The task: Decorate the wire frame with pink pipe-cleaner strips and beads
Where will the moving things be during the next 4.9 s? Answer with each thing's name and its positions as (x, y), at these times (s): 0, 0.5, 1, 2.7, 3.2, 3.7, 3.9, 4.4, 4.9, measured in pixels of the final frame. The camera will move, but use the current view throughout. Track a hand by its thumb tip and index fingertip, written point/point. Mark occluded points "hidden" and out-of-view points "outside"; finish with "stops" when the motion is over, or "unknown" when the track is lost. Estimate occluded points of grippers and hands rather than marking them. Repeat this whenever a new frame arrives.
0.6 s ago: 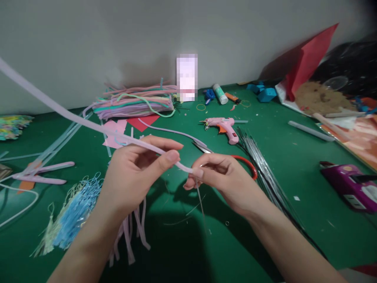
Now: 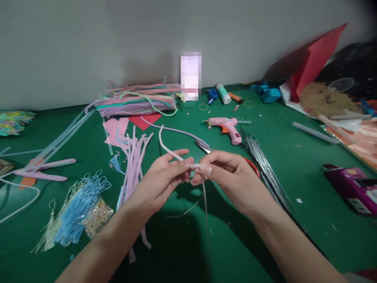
long pink pipe cleaner: (169, 152) (180, 143) (200, 165) (224, 229) (207, 239) (271, 261) (227, 235) (208, 231) (240, 219)
thin silver wire frame: (205, 198) (225, 191) (220, 193) (218, 190) (216, 202) (215, 233) (204, 209) (195, 206) (192, 205)
left hand: (195, 160)/(190, 152) (155, 157)/(157, 159) (196, 171)/(196, 169) (225, 250)/(249, 248) (196, 190)/(211, 194) (221, 201)/(239, 208) (203, 180)/(191, 133) (198, 170)/(195, 162) (195, 167)/(188, 166)
right hand: (198, 167)/(198, 172) (216, 150)/(217, 158) (212, 153)/(211, 158) (209, 148)/(210, 154) (194, 156)/(196, 164) (186, 161)/(190, 167) (195, 155)/(194, 159) (190, 163)/(192, 169) (195, 157)/(186, 171)

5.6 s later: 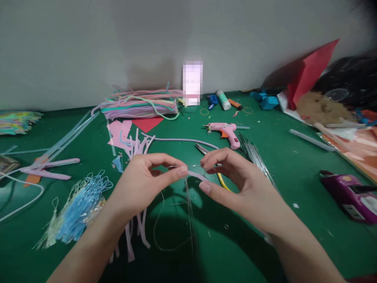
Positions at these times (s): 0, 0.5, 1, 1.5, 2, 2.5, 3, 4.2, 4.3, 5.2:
long pink pipe cleaner: (227, 200) (219, 211) (238, 216) (229, 217) (190, 200) (170, 191) (201, 160) (175, 108) (180, 115) (152, 132)
thin silver wire frame: (189, 204) (186, 204) (176, 209) (169, 213) (164, 218) (150, 239) (176, 201) (180, 216) (180, 216) (176, 209)
left hand: (190, 171)/(187, 171) (187, 168)/(184, 172) (176, 162)/(173, 166) (170, 163)/(167, 168) (167, 162)/(160, 165) (156, 180)/(150, 180) (177, 158)/(171, 160) (192, 184)/(185, 186) (191, 184)/(185, 186) (180, 164)/(176, 166)
right hand: (199, 184)/(203, 172) (222, 221)/(222, 226) (225, 219)/(208, 219) (239, 199)/(221, 207) (174, 244)/(160, 229) (174, 169)/(171, 162) (207, 107)/(202, 95) (165, 157)/(175, 156) (164, 158)/(175, 157) (181, 177)/(188, 170)

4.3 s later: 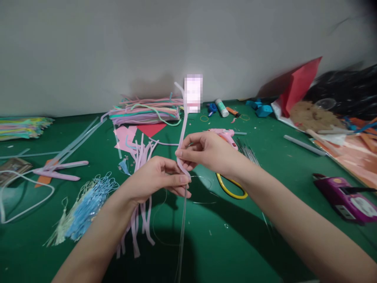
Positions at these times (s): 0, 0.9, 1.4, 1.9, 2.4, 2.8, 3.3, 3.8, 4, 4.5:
long pink pipe cleaner: (185, 122) (160, 136) (164, 140) (175, 142) (173, 142) (175, 137) (171, 141) (164, 140) (160, 142) (160, 144)
thin silver wire frame: (184, 208) (182, 202) (186, 196) (190, 194) (191, 193) (190, 193) (189, 194) (186, 191) stops
left hand: (194, 181)/(189, 183) (184, 163)/(181, 166) (189, 164)/(183, 166) (191, 169)/(186, 166) (192, 169)/(187, 169) (193, 169)/(187, 170) (192, 171)/(188, 171) (187, 165)/(182, 167) (181, 163)/(179, 161) (186, 217)/(194, 204)
right hand: (171, 157)/(180, 157) (186, 174)/(191, 169) (186, 166)/(190, 167) (188, 168)/(188, 163) (187, 169)/(187, 167) (189, 166)/(189, 169) (188, 168)/(186, 168) (190, 168)/(188, 161) (195, 167)/(194, 158) (200, 203)/(194, 200)

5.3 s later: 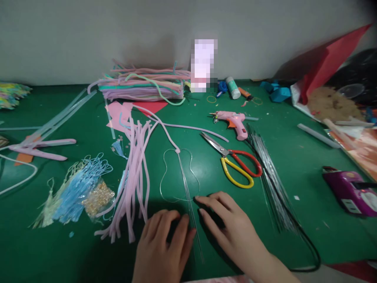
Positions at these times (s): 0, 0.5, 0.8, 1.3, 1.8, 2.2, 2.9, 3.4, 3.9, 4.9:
left hand: (189, 229)/(190, 219) (188, 231)/(190, 217) (186, 222)/(189, 208) (178, 227)/(189, 210) (199, 225)/(193, 207) (191, 224)/(193, 206) (194, 224)/(193, 204) (192, 224)/(193, 205) stops
right hand: (207, 211)/(196, 201) (210, 195)/(204, 192) (206, 192)/(204, 192) (196, 190)/(186, 188) (190, 186)/(185, 189) (198, 198)/(194, 198) (199, 196)/(195, 195) (196, 195)/(191, 195) (196, 195)/(192, 195) (185, 162)/(188, 165)

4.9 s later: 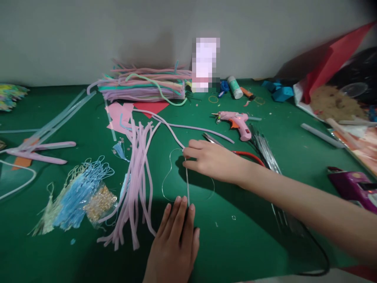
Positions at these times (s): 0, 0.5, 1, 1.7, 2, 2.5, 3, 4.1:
long pink pipe cleaner: (166, 123) (166, 123) (172, 115) (197, 108) (202, 106) (202, 100) (198, 99) (215, 97)
thin silver wire frame: (187, 181) (187, 185) (184, 172) (191, 170) (192, 170) (192, 167) (192, 171) (198, 167)
left hand: (194, 227)/(196, 207) (194, 229)/(199, 210) (180, 180)/(177, 182) (184, 180)/(185, 187) (191, 175)/(187, 169) (187, 167)/(188, 178) (188, 164)/(188, 170) (174, 186)/(177, 193)
right hand: (188, 164)/(191, 167) (183, 175)/(192, 174) (186, 175)/(192, 175) (189, 145)/(192, 153) (188, 144)/(196, 154) (188, 146)/(197, 154) (186, 150)/(196, 156) (204, 127)/(205, 137)

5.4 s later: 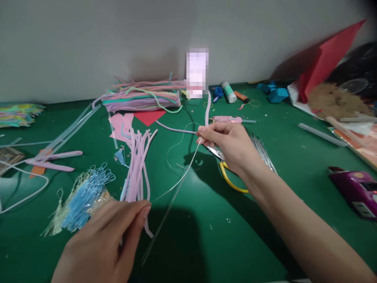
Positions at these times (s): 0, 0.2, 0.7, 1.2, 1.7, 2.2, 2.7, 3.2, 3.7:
long pink pipe cleaner: (209, 105) (210, 104) (211, 104) (213, 103) (216, 101) (213, 103) (214, 102) (212, 103) (210, 106)
thin silver wire frame: (188, 168) (188, 165) (194, 167) (192, 165) (184, 162) (178, 163) (183, 164) (185, 165) (182, 164)
left hand: (146, 214)/(150, 209) (146, 200)/(150, 195) (182, 218)/(184, 216) (170, 210)/(175, 218) (154, 203)/(145, 214) (132, 205)/(122, 196) (144, 217)/(165, 204) (146, 222)/(165, 217) unknown
right hand: (195, 128)/(200, 139) (198, 126)/(202, 137) (199, 125)/(203, 130) (204, 123)/(204, 128) (204, 121)/(206, 130) (203, 122)/(204, 130) (202, 123)/(205, 132) (199, 124)/(203, 133) (199, 124)/(201, 130)

